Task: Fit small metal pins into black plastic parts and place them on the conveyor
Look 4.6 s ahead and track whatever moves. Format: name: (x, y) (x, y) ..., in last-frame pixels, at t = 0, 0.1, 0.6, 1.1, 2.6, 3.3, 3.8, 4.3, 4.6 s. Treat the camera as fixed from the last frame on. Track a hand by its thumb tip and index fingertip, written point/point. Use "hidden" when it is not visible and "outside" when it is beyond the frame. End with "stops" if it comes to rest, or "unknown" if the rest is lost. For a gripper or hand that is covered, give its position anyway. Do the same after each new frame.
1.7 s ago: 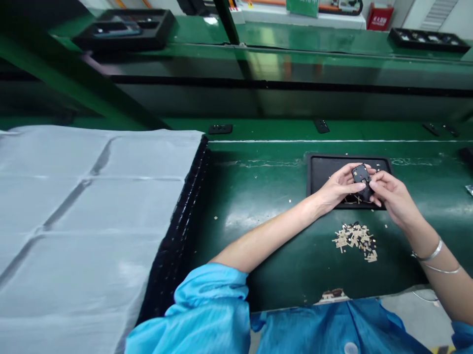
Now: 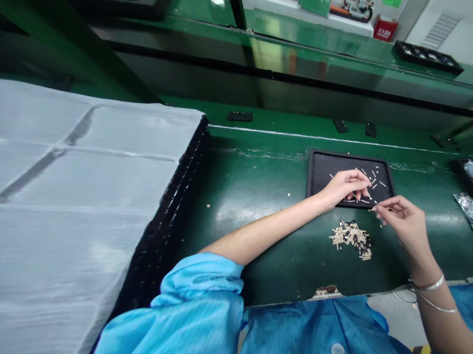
small metal pin: (372, 208) (370, 199) (364, 178) (365, 181) (359, 184) (360, 184) (356, 182) (359, 182) (361, 181)
left hand: (370, 185)/(370, 187) (370, 185)/(369, 184) (370, 185)/(363, 193) (368, 189)/(362, 195) (356, 190)/(358, 196) (361, 185)/(357, 192) (354, 186)/(356, 191) (360, 182)/(355, 187) (359, 181)/(352, 185)
right hand: (375, 207)/(379, 207) (372, 200)/(373, 199) (365, 179)/(366, 174) (367, 184)/(366, 181) (364, 186)/(361, 190) (370, 182)/(368, 186) (360, 186)/(357, 188) (372, 180)/(367, 181) (371, 182)/(365, 183)

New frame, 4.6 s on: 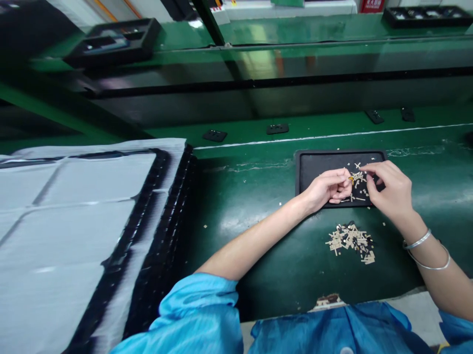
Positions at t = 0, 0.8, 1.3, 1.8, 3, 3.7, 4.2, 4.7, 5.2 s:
black plastic part: (278, 129) (278, 129) (294, 128) (292, 125) (348, 181) (349, 182) stops
left hand: (350, 179)/(344, 185) (352, 178)/(346, 185) (296, 132)/(289, 128) (295, 128)/(288, 125) (354, 188)/(345, 183) (355, 187)/(346, 183) (355, 188)/(346, 182) (356, 187)/(345, 182) (361, 185)/(345, 181)
right hand: (367, 176)/(360, 179) (359, 185)/(360, 189) (356, 180)/(357, 184) (353, 181)/(354, 184) (362, 179)/(364, 181) stops

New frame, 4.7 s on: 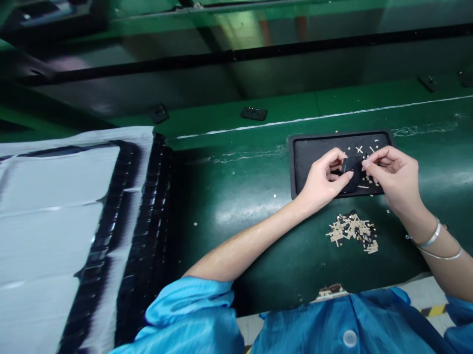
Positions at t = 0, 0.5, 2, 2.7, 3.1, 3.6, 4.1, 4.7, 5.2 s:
black plastic part: (352, 172) (351, 173) (352, 169) (344, 169) (347, 170) (346, 163) (347, 95) stops
left hand: (359, 174)/(346, 169) (364, 173)/(345, 168) (368, 182)/(356, 156) (355, 176)/(354, 155) (364, 179)/(355, 155) (361, 173)/(363, 149) (347, 155)/(342, 136) (349, 158)/(351, 157) (357, 163)/(356, 170)
right hand: (361, 163)/(366, 164) (362, 163)/(367, 164) (360, 167)/(368, 167) (361, 165)/(371, 174) (359, 166)/(367, 166) (355, 165)/(356, 167) (380, 92)/(385, 94) (353, 215)/(354, 215) (362, 199)/(359, 203)

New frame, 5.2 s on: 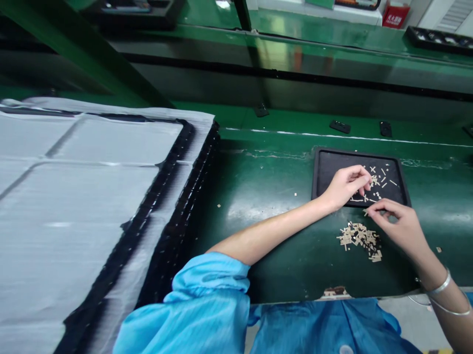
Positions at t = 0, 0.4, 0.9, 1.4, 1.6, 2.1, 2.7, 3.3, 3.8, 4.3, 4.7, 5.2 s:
black plastic part: (261, 111) (261, 111) (261, 111) (261, 111) (261, 111) (261, 111) (261, 111) (261, 111) (300, 128) (339, 145) (369, 158) (375, 179)
small metal pin: (366, 211) (371, 183) (373, 181) (374, 184) (371, 180) (369, 185) (371, 187) (371, 193) (371, 192) (364, 195) (360, 203) (375, 193)
left hand: (373, 178)/(370, 184) (375, 186)/(367, 194) (372, 187)/(372, 194) (372, 189)/(369, 196) (371, 182)/(368, 189) (367, 188)/(368, 196) (373, 182)/(360, 190) (375, 188)/(363, 194) (320, 122)/(317, 110) unknown
right hand: (370, 211)/(367, 215) (371, 185)/(371, 188) (374, 185)/(372, 187) (382, 184)/(379, 190) (388, 181)/(383, 177) (372, 189)/(369, 190) (376, 190)/(376, 190) (373, 195)/(373, 197) (373, 195)/(375, 198) (368, 196)/(369, 201) (363, 203)/(366, 209) (375, 193)/(379, 194)

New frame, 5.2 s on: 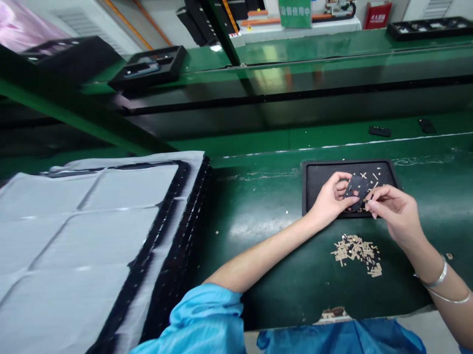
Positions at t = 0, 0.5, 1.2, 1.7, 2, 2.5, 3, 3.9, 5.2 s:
small metal pin: (366, 202) (368, 193) (368, 195) (368, 194) (369, 195) (372, 188) (371, 191) (366, 202) hidden
left hand: (368, 202)/(353, 182) (367, 203)/(352, 188) (366, 204)/(356, 192) (366, 204)/(356, 191) (368, 205)/(357, 191) (372, 206)/(355, 188) (369, 203)/(355, 185) (368, 205)/(371, 181) (365, 202)/(371, 181)
right hand: (366, 201)/(370, 202) (369, 193)/(373, 195) (368, 192)/(371, 195) (367, 192)/(372, 194) (368, 192)/(372, 194) (372, 187)/(372, 191) (369, 190)/(373, 190) (363, 201)/(372, 199) (368, 190)/(366, 191)

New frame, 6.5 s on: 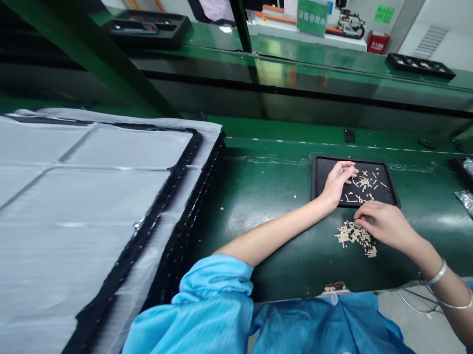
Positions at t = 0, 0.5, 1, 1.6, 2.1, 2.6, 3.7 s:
small metal pin: hidden hidden hidden (368, 208) (357, 186) (364, 184) (363, 185)
left hand: (353, 167)/(355, 166) (357, 167)/(360, 171) (357, 169)/(362, 175) (378, 200)/(367, 205) (361, 174)/(355, 183) (367, 186)/(362, 189) (363, 190)/(363, 196)
right hand: (358, 219)/(357, 223) (352, 220)/(355, 229) (353, 230)/(355, 235) (368, 210)/(370, 213) (356, 187)/(358, 187) (364, 185)/(363, 187) (366, 187)/(364, 190)

